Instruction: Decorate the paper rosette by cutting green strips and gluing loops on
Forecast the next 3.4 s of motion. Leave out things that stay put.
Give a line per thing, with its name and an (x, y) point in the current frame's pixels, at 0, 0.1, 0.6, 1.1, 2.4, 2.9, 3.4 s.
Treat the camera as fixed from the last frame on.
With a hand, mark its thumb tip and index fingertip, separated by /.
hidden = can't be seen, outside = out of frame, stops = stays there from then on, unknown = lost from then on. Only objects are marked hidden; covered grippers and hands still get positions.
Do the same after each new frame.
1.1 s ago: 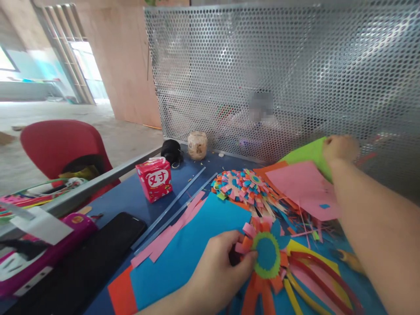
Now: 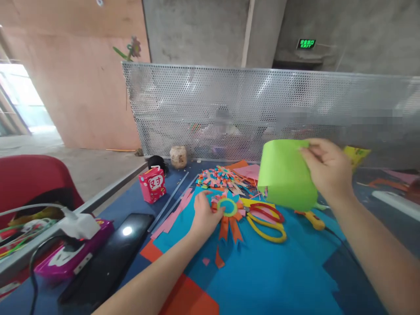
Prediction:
green paper sheet: (286, 173) (278, 198) (258, 216) (219, 183) (208, 179) (207, 187) (202, 192)
yellow and red scissors: (259, 216) (259, 216) (259, 216) (259, 216) (285, 195) (284, 188) (298, 206)
paper rosette with ribbon tails: (227, 209) (228, 210) (228, 210) (228, 210) (238, 199) (247, 205) (247, 205)
notched orange paper piece: (239, 166) (239, 166) (239, 166) hidden (244, 176) (258, 195) (247, 251)
left hand: (222, 206)/(213, 195) (222, 201)/(213, 188) (236, 212)/(231, 202) (201, 186)/(197, 183) (195, 180)/(189, 176) (196, 181)/(193, 180) (185, 185)/(185, 189)
right hand: (297, 152)/(297, 145) (282, 163)/(281, 158) (263, 183)/(257, 181) (261, 191)/(253, 191) (294, 200)/(294, 196) (279, 194)/(289, 196) (303, 208)/(313, 209)

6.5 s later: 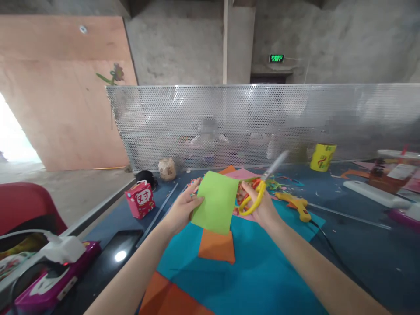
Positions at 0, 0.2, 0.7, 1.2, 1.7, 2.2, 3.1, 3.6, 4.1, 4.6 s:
green paper sheet: (217, 201) (221, 199) (219, 197) (216, 195) (188, 192) (183, 187) (209, 207) (206, 200) (217, 201) (219, 210)
yellow and red scissors: (261, 185) (268, 192) (270, 197) (268, 194) (240, 208) (236, 212) (255, 195) (264, 191) (267, 191) (260, 199)
left hand: (206, 197)/(201, 179) (208, 210)/(208, 196) (204, 205)/(204, 197) (199, 202)/(197, 201) (175, 194)/(173, 198) (180, 195)/(178, 200) unknown
right hand: (241, 183)/(241, 188) (244, 189)/(248, 190) (246, 193)/(246, 191) (247, 192)/(250, 196) (228, 213)/(235, 210) (227, 219)/(232, 215) (244, 204)/(245, 199) (243, 193)/(248, 190) (241, 195)/(244, 191) (239, 199)/(239, 186)

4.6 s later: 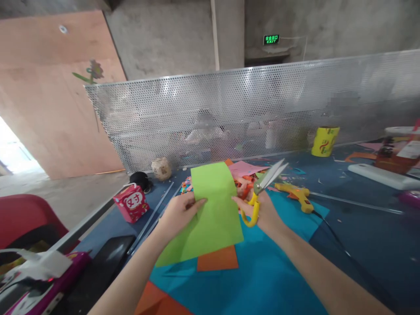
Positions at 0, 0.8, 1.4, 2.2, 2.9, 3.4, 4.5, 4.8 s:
green paper sheet: (211, 210) (183, 193) (166, 188) (172, 188) (173, 189) (172, 188) (180, 191) (187, 199)
yellow and red scissors: (256, 194) (239, 205) (237, 208) (237, 209) (237, 209) hidden (238, 209) (237, 209)
right hand: (233, 197)/(232, 182) (227, 208)/(233, 214) (225, 214)/(234, 217) (227, 217)/(239, 220) (225, 215)/(238, 223) unknown

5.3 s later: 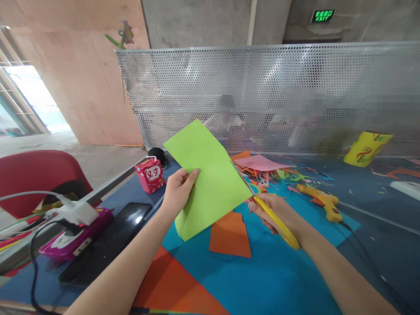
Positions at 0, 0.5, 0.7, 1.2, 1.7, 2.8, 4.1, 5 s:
green paper sheet: (208, 178) (210, 180) (211, 181) (209, 181) (209, 184) (213, 185) (220, 193) (224, 198)
left hand: (200, 171)/(199, 176) (203, 172)/(203, 178) (205, 173)/(204, 181) (202, 172)/(202, 177) (202, 172)/(198, 181) (208, 175)/(207, 181) (215, 181)/(216, 184) (218, 187)/(216, 193)

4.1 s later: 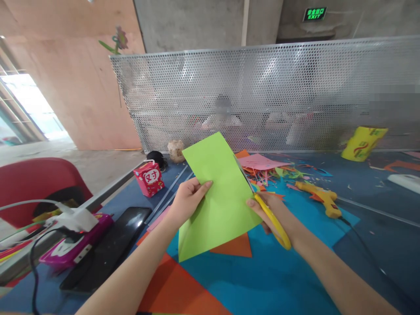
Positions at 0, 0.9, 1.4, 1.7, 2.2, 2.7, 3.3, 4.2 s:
green paper sheet: (219, 194) (223, 198) (224, 203) (228, 207) (229, 211) (220, 203) (189, 174) (187, 178)
yellow and red scissors: (257, 198) (258, 195) (258, 194) (258, 193) (260, 192) (268, 187) (254, 198) (241, 200)
left hand: (213, 182)/(214, 185) (216, 188)/(215, 194) (218, 190)/(216, 196) (221, 195)/(218, 202) (226, 198)/(220, 206) (218, 188)/(218, 192) (176, 167)/(178, 174) (178, 174)/(181, 175)
right hand: (242, 201)/(249, 207) (242, 198)/(257, 208) (246, 195)/(260, 210) (246, 195)/(262, 207) (244, 194)/(262, 205) (257, 183)/(255, 200) (241, 200)/(253, 208) (249, 204)/(247, 202)

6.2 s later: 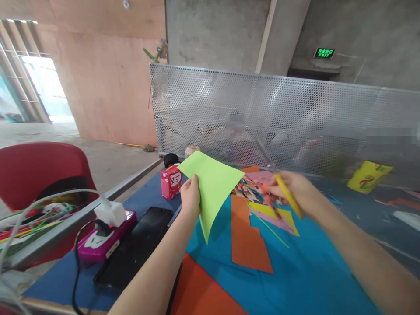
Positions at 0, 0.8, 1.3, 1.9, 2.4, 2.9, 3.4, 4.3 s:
green paper sheet: (211, 186) (216, 186) (212, 186) (219, 188) (213, 180) (218, 180) stops
yellow and red scissors: (277, 178) (276, 207) (260, 209) (277, 198) (277, 213) (272, 219) stops
paper rosette with ribbon tails: (266, 190) (243, 227) stops
left hand: (197, 176)/(202, 177) (203, 174)/(207, 176) (200, 176)/(203, 178) (210, 176)/(212, 180) (199, 172)/(201, 180) (205, 173)/(205, 184) (205, 173)/(206, 183) (206, 173)/(203, 186)
right hand: (263, 189)/(271, 188) (265, 211)/(269, 214) (261, 212)/(262, 208) (280, 201)/(279, 199) (266, 221)/(273, 221) (262, 227)/(269, 229) (261, 226)/(270, 229) (262, 222)/(279, 231)

